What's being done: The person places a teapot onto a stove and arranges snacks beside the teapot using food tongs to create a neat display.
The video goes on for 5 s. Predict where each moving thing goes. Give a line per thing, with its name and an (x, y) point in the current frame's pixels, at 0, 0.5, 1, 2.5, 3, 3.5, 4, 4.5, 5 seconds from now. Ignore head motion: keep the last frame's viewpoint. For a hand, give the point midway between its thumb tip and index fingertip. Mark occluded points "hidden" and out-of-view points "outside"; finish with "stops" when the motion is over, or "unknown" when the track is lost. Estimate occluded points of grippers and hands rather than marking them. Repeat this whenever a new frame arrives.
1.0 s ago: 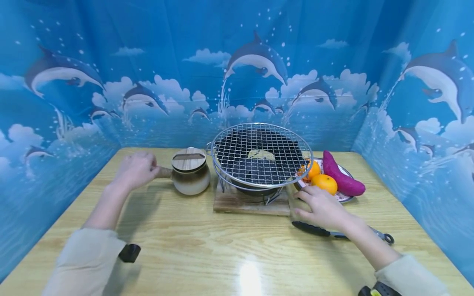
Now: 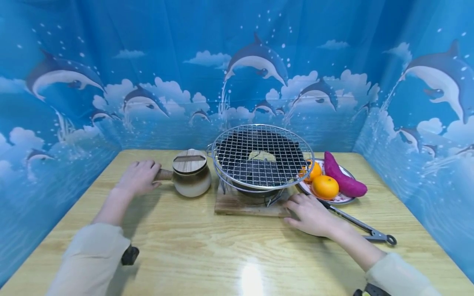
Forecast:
ceramic teapot with wooden lid: (191, 175) (191, 175) (191, 175) (192, 175) (189, 174) (185, 173) (185, 172) (184, 172) (182, 169)
left hand: (158, 176) (157, 177) (161, 179) (163, 181) (161, 184) (157, 184) (156, 184) stops

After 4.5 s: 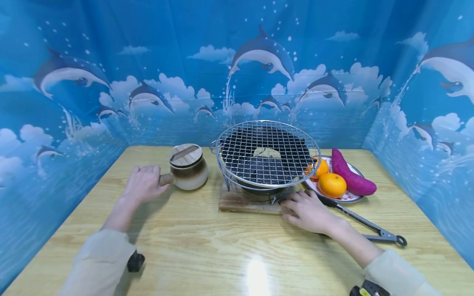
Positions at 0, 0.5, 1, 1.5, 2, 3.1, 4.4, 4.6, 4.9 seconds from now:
ceramic teapot with wooden lid: (188, 169) (186, 166) (183, 157) (182, 149) (184, 140) (190, 126) (204, 111) (210, 111) (217, 111)
left hand: (161, 181) (158, 179) (153, 171) (151, 163) (153, 156) (157, 143) (169, 125) (174, 125) (181, 124)

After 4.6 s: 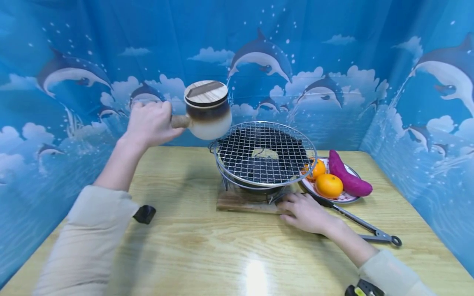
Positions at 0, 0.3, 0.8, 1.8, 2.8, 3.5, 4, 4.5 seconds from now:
ceramic teapot with wooden lid: (208, 111) (215, 112) (223, 111) (234, 114) (240, 117) (243, 118) stops
left hand: (173, 124) (180, 124) (189, 122) (201, 123) (208, 124) (214, 124) stops

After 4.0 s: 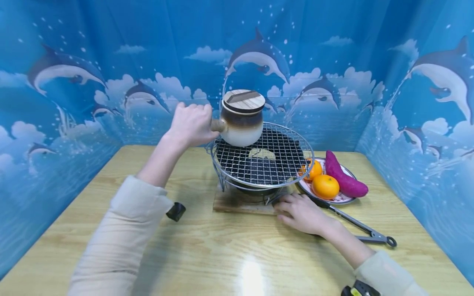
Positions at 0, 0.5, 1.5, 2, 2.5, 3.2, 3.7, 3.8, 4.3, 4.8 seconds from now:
left hand: (213, 126) (213, 126) (214, 127) (210, 127) (211, 125) (227, 168) (229, 200) (227, 202) (222, 204) (223, 207)
right hand: (276, 214) (276, 214) (276, 214) (275, 214) (276, 214) (279, 214) (281, 212) (281, 211) (286, 212) (291, 210)

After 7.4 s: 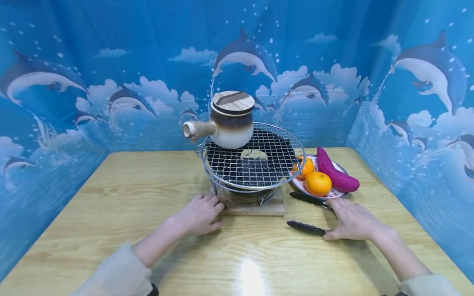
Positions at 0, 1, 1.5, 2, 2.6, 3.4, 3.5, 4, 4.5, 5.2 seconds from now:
black-tipped metal tongs: (330, 215) (335, 214) (337, 208) (343, 203) (351, 198) (355, 196) (355, 195) (355, 193) stops
right hand: (323, 218) (324, 217) (328, 212) (337, 206) (346, 203) (350, 197) stops

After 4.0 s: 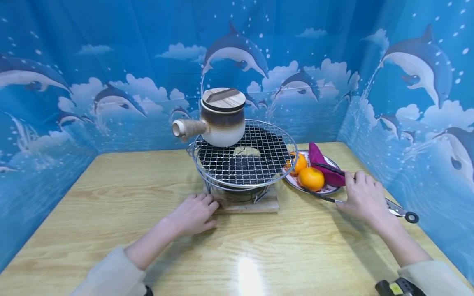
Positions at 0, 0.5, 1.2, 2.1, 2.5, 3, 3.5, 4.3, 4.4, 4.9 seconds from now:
black-tipped metal tongs: (347, 189) (346, 187) (345, 187) (346, 186) (347, 186) (350, 183) (354, 181) (368, 171) (370, 171) (374, 163)
orange: (311, 178) (311, 178) (311, 178) (311, 176) (311, 175) (313, 172) (315, 167) (325, 157) (327, 155) (328, 149)
right hand: (343, 190) (341, 188) (341, 188) (342, 189) (343, 188) (346, 186) (351, 183) (365, 174) (368, 173) (372, 167)

